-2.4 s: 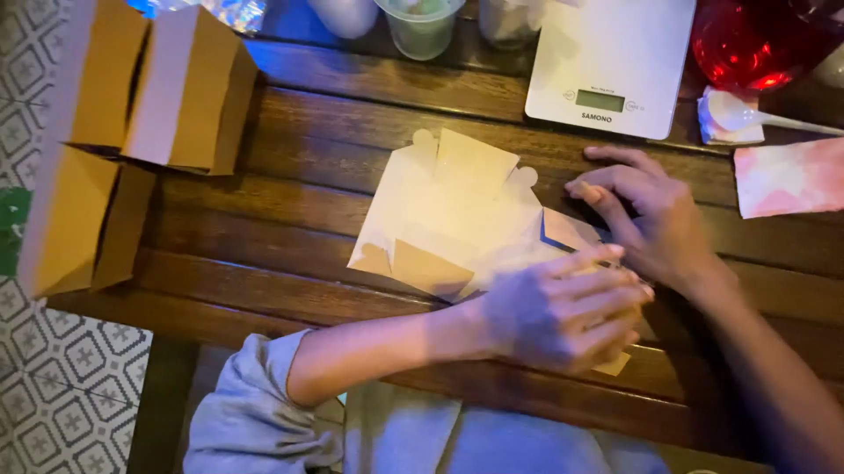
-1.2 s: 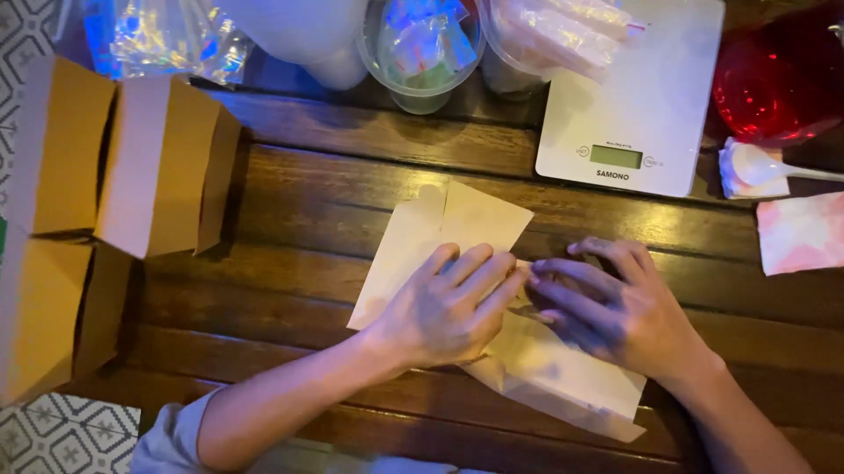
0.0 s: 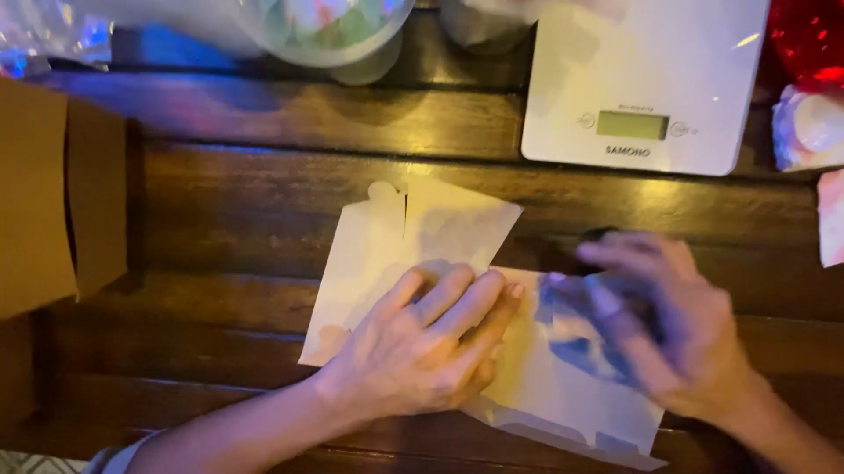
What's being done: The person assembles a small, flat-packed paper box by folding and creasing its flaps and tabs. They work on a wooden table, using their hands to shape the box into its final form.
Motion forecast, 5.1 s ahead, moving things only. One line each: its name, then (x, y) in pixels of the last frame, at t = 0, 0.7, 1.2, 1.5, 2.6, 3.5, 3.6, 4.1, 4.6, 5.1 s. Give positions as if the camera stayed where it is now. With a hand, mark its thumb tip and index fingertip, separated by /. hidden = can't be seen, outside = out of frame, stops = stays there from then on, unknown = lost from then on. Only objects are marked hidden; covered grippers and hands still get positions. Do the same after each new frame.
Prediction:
left hand: (494, 336)/(513, 289) (485, 334)/(500, 303) (480, 326)/(486, 313) (478, 324)/(492, 307) (485, 334)/(513, 276) (487, 334)/(504, 273) (481, 337)/(536, 269) (484, 336)/(508, 274) (490, 338)/(519, 276) (482, 335)/(535, 271)
right hand: (608, 303)/(593, 253) (551, 286)/(552, 268) (560, 281)/(500, 276) (549, 303)/(532, 275) (543, 347)/(545, 295) (595, 310)/(549, 288) (568, 334)/(555, 286) (579, 314)/(541, 281) (575, 315)/(541, 283) (571, 327)/(551, 287)

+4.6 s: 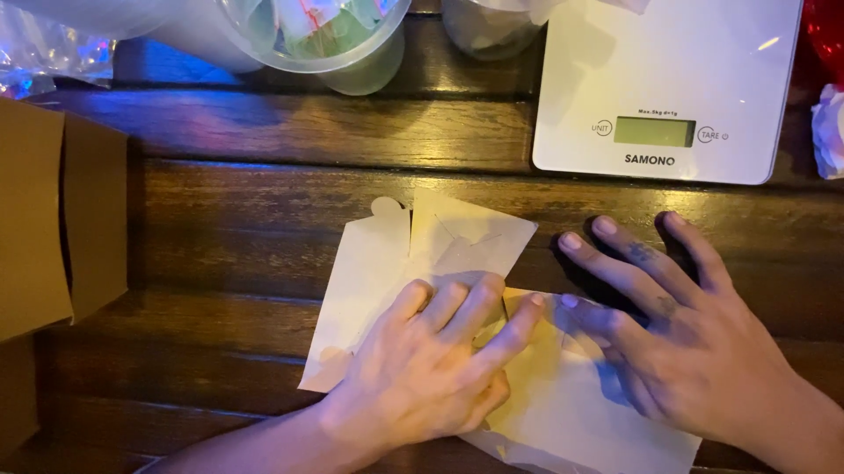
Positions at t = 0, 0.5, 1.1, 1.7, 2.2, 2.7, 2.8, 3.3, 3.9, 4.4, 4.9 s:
left hand: (504, 364)/(534, 297) (494, 361)/(551, 293) (492, 353)/(506, 290) (492, 356)/(538, 289) (489, 356)/(546, 292) (491, 350)/(503, 297) (483, 353)/(558, 299) (493, 346)/(500, 290) (494, 349)/(508, 295) (492, 353)/(529, 297) (485, 358)/(553, 300)
right hand: (597, 340)/(558, 304) (593, 352)/(569, 310) (594, 340)/(555, 308) (598, 348)/(570, 308) (596, 334)/(580, 313) (593, 338)/(559, 308) (594, 337)/(558, 305) (588, 338)/(562, 309) (589, 336)/(561, 307) (593, 334)/(559, 305) (598, 340)/(572, 311)

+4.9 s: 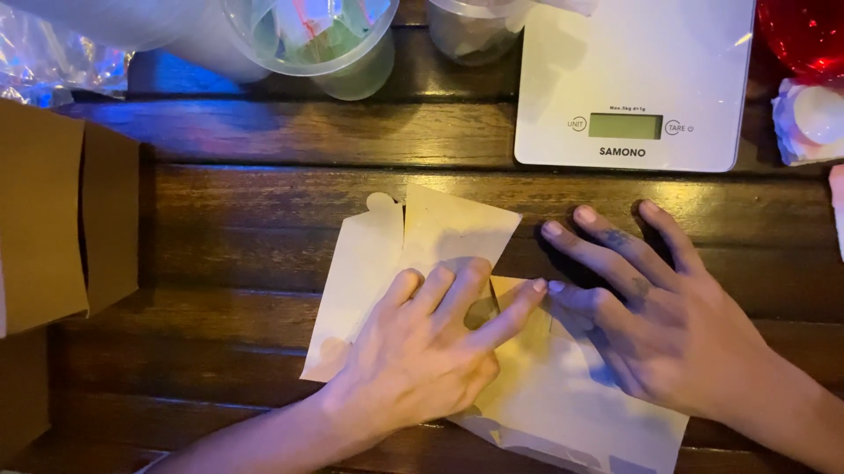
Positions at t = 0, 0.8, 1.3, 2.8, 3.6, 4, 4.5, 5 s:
left hand: (476, 343)/(536, 283) (479, 340)/(530, 282) (484, 345)/(549, 285) (480, 334)/(492, 280) (478, 340)/(504, 280) (482, 343)/(523, 274) (517, 345)/(558, 287) (518, 345)/(511, 279)
right hand: (582, 323)/(555, 295) (579, 322)/(552, 294) (578, 322)/(545, 288) (582, 321)/(552, 296) (581, 323)/(551, 294) (578, 327)/(546, 288) (583, 324)/(572, 304) (583, 320)/(550, 290)

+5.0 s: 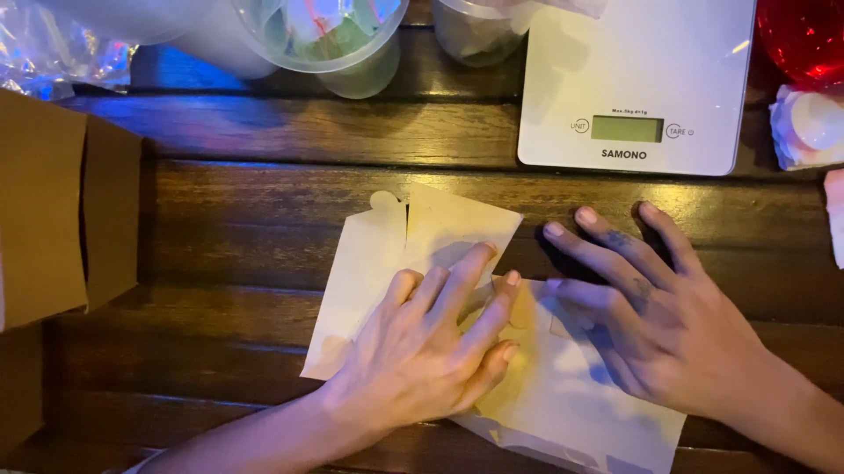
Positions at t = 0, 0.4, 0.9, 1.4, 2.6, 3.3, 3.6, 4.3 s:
flat-packed paper box: (488, 342) (488, 341) (499, 346) (493, 342) (503, 378) (495, 411) (510, 425) (522, 427)
left hand: (517, 343)/(511, 279) (514, 337)/(495, 282) (516, 344)/(548, 277) (500, 326)/(491, 281) (465, 346)/(444, 351) (433, 364)/(417, 226) (441, 366)/(450, 250) (445, 363)/(454, 344)
right hand: (582, 319)/(550, 289) (588, 321)/(532, 285) (601, 321)/(562, 291) (586, 325)/(532, 284) (580, 333)/(555, 295) (577, 398)/(547, 333) (606, 440)/(561, 352) (532, 304)/(517, 287)

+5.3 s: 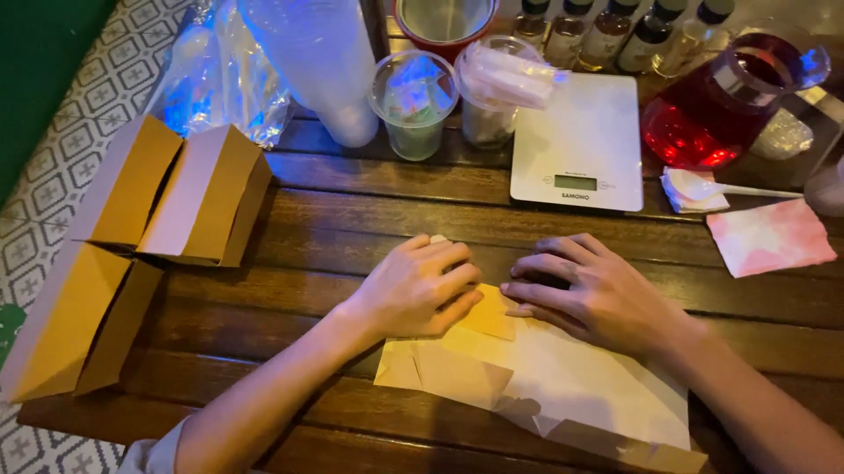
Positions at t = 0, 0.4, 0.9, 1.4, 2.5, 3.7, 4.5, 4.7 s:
flat-packed paper box: (530, 366) (539, 334) (532, 313) stops
left hand: (479, 296)/(466, 285) (487, 272)/(490, 265) (485, 260)/(493, 257) (475, 249)/(464, 260) (488, 246)/(465, 259) (458, 243)/(467, 256) (489, 274)/(505, 232) (480, 271)/(510, 231)
right hand: (516, 307)/(513, 294) (525, 281)/(517, 270) (525, 282)/(515, 262) (525, 278)/(516, 261) (533, 286)/(519, 268) (536, 289)/(516, 269) (531, 295)/(522, 268) (529, 291)/(526, 274)

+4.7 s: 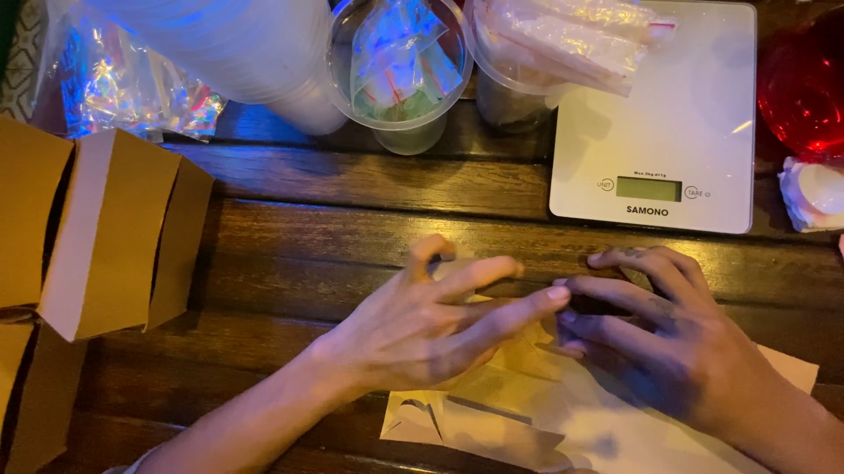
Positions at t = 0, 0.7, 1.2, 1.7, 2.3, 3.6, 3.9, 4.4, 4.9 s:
left hand: (501, 330)/(550, 293) (520, 331)/(520, 291) (516, 327)/(551, 285) (512, 324)/(531, 287) (511, 328)/(559, 298) (518, 331)/(537, 297) (519, 330)/(526, 303) (517, 330)/(558, 291) (518, 329)/(526, 295)
right hand: (568, 348)/(565, 325) (568, 349)/(545, 314) (567, 349)/(567, 326) (564, 342)/(534, 312) (565, 343)/(572, 324) (569, 338)/(536, 317) (563, 346)/(548, 317) (563, 340)/(568, 320) (558, 339)/(548, 318)

